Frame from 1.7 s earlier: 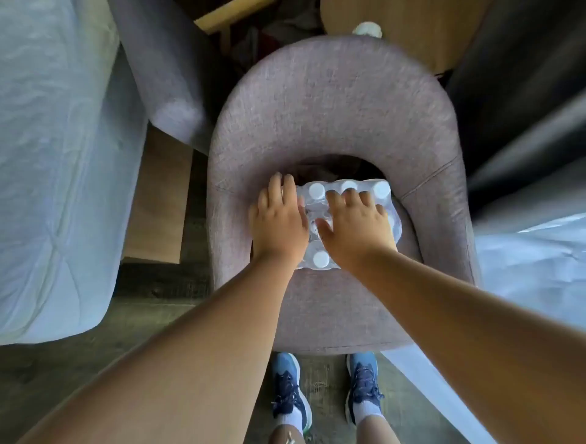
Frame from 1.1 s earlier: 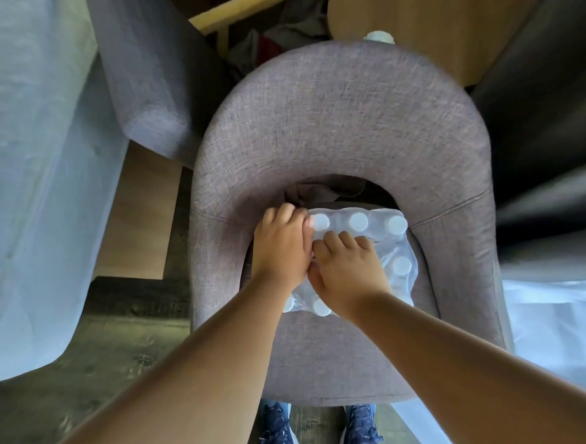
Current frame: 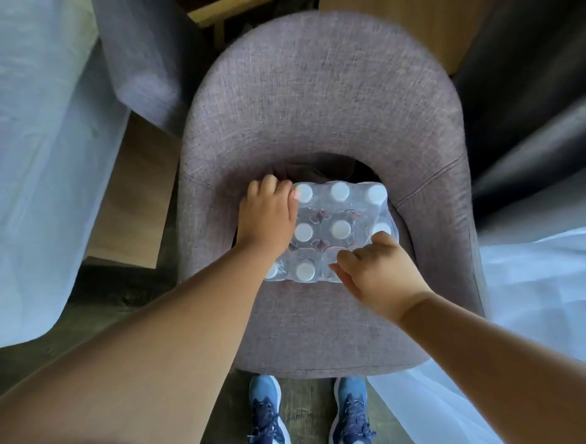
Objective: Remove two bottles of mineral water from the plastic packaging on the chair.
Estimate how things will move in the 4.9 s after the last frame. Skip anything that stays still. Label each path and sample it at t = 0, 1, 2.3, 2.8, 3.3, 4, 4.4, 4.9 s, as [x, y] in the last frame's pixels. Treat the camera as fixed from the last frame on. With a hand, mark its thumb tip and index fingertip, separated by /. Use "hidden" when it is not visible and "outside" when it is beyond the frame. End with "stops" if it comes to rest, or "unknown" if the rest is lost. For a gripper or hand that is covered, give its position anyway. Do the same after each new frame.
clear water bottle with red-and-white label: [304, 234] [308, 240] [305, 174] [297, 172] [294, 169] [315, 187] [318, 189] [303, 181]
clear water bottle with red-and-white label: [340, 233] [340, 233] [340, 233] [340, 233] [345, 224] [350, 199] [352, 181] [344, 184]
left hand: [292, 188]/[283, 194] [289, 190]/[286, 198] [334, 193]/[301, 157] [321, 189]/[301, 169] [320, 188]/[305, 169] [332, 212]/[315, 188] [341, 209]/[316, 187] [330, 191]/[324, 175]
right hand: [340, 258]/[357, 270] [304, 243]/[309, 239] [295, 91]/[300, 107] [339, 218]/[359, 211] [347, 226]/[359, 218] [348, 109]/[351, 110] [348, 188]/[348, 193] [329, 179]/[329, 177]

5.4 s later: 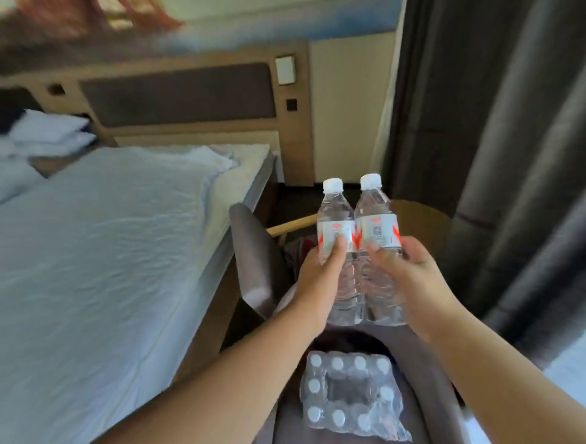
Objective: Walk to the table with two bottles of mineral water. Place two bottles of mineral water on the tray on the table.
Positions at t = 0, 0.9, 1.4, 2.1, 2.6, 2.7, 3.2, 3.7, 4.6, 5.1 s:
clear water bottle with red-and-white label: [339, 254] outside hidden hidden hidden hidden hidden hidden hidden hidden
clear water bottle with red-and-white label: [380, 252] hidden outside hidden hidden hidden hidden hidden hidden hidden

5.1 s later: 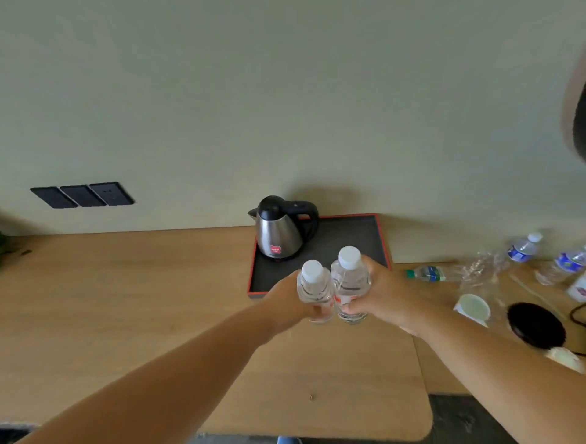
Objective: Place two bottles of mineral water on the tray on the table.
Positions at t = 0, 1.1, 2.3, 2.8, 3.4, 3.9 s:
clear water bottle with red-and-white label: [316, 293] [326, 317] [325, 307] [342, 220] [350, 199] [348, 202]
clear water bottle with red-and-white label: [351, 287] [359, 319] [358, 307] [368, 225] [369, 197] [368, 197]
left hand: [326, 312]/[325, 295] [339, 342]/[335, 327] [330, 285]/[334, 282] [349, 198]/[355, 189] [352, 181]/[354, 177] [350, 184]/[350, 178]
right hand: [347, 311]/[337, 270] [351, 345]/[350, 308] [360, 286]/[364, 282] [372, 201]/[371, 199] [372, 180]/[374, 185] [356, 176]/[364, 181]

